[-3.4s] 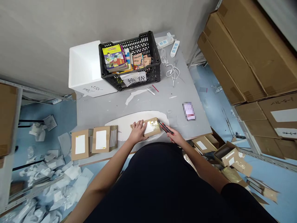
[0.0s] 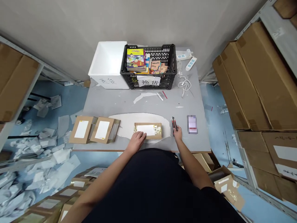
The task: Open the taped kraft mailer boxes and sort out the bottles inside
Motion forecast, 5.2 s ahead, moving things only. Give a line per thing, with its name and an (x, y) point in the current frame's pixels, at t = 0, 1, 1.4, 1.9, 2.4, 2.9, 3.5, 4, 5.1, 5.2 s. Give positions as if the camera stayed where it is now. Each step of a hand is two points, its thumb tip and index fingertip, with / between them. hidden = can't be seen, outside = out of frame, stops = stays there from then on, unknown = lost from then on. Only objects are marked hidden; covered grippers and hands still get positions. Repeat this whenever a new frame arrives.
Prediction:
red and black utility knife: (174, 125) (169, 130) stops
left hand: (143, 139)/(147, 134) (143, 138)/(145, 133) (143, 138)/(145, 134) (143, 137)/(145, 131) (142, 149)/(146, 143) (142, 138)/(145, 137) (133, 136)/(136, 131) (135, 136)/(134, 124) (134, 130)/(131, 122) (133, 129)/(130, 121)
right hand: (174, 127)/(175, 125) (148, 129)/(144, 123) (149, 125)/(143, 123) (149, 122)/(150, 120) (148, 114)/(149, 115) (145, 138)/(144, 138) (157, 135)/(157, 132) (153, 136)/(151, 128) unknown

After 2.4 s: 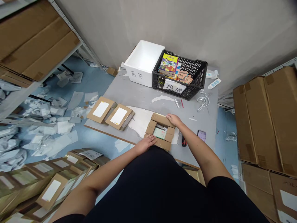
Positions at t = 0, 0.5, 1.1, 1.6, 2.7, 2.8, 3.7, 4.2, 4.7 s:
kraft mailer box with white label: (161, 131) (162, 129) (160, 129) (161, 129) (162, 130) (162, 130) (154, 113) (156, 115) (156, 115)
green and white product carton: (160, 132) (160, 132) (160, 132) (157, 132) hidden hidden (167, 113) (164, 127) (157, 132)
left hand: (153, 146)/(158, 142) (155, 136)/(157, 136) (148, 131)/(151, 127) (149, 132)/(151, 121) (149, 126)/(148, 118) (149, 125)/(148, 117) (148, 108)/(147, 101) (161, 137)/(161, 121) (155, 139)/(154, 126)
right hand: (167, 116)/(166, 117) (161, 137)/(159, 136) (171, 138)/(170, 135) (164, 138)/(163, 130) unknown

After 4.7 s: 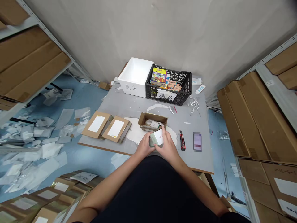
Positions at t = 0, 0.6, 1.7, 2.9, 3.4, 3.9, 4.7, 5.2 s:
green and white product carton: (156, 138) (153, 142) (147, 147) (149, 144) (148, 144) (146, 142) hidden hidden
light blue bottle: hidden hidden hidden hidden (149, 145) (155, 136) (152, 134) (150, 135)
left hand: (155, 146)/(153, 133) (152, 149)/(152, 136) (151, 153)/(149, 138) (145, 142)/(145, 145) (143, 142)/(144, 145) (143, 137)/(144, 136) (143, 141)/(152, 133) (143, 141)/(154, 137)
right hand: (156, 145)/(163, 126) (159, 147)/(152, 134) (152, 147)/(146, 138) (152, 148)/(149, 144) (152, 147)/(148, 141) (160, 133)/(161, 121) (164, 120)/(153, 117) (159, 123)/(152, 121)

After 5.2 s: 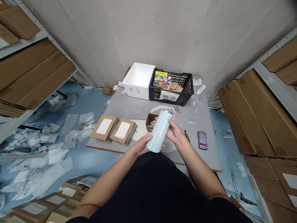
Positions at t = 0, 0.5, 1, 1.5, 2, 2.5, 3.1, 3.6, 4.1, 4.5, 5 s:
light blue bottle: (160, 131) (161, 131) (156, 135) (164, 130) (156, 137) (155, 141) (153, 143) hidden hidden hidden hidden
left hand: (154, 137)/(163, 134) (154, 139)/(160, 133) (147, 142)/(158, 136) (150, 135)/(147, 129) (151, 141)/(152, 139) (150, 140)/(149, 143) (150, 140)/(148, 144) (151, 141)/(152, 139) (153, 142)/(153, 133) (152, 149)/(155, 140) (153, 148)/(154, 143)
right hand: (169, 119)/(160, 118) (169, 121)/(165, 112) (163, 131)/(161, 114) (169, 133)/(170, 119) (160, 142)/(159, 130) (158, 146)/(155, 135) (153, 147)/(151, 137) (156, 146)/(154, 138) (160, 141)/(161, 134) (162, 145)/(158, 141) (159, 149)/(157, 145)

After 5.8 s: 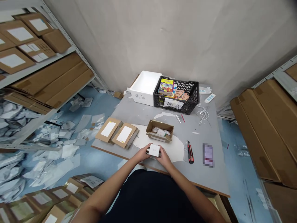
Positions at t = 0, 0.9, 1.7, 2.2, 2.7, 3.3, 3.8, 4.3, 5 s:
kraft mailer box with white label: (160, 131) (160, 131) (160, 131) (160, 131) (160, 131) (165, 157) outside outside hidden
green and white product carton: (154, 151) (136, 83) (147, 90) stops
left hand: (150, 158)/(153, 144) (133, 86)/(132, 76) (146, 90)/(146, 89) (141, 92)/(141, 89) (151, 130)/(152, 125) (154, 153)/(157, 149) outside outside (162, 194)/(161, 187)
right hand: (156, 158)/(158, 146) (137, 91)/(141, 79) (145, 93)/(150, 88) (161, 100)/(162, 98) (167, 135)/(169, 133) (180, 177)/(180, 169) outside outside outside

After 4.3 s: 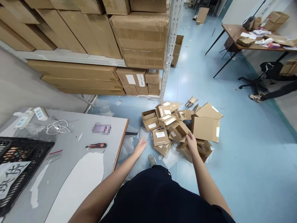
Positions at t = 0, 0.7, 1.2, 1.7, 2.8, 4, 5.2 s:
kraft mailer box with white label: outside outside outside outside (76, 201) (70, 196) (65, 200)
left hand: (147, 142)/(144, 138) (102, 199)/(104, 196) outside outside outside outside outside
right hand: (186, 135)/(188, 131) (138, 149)/(138, 146) outside/(82, 218) outside (59, 195)/(65, 188) (58, 188)/(66, 182) (48, 191)/(56, 187)

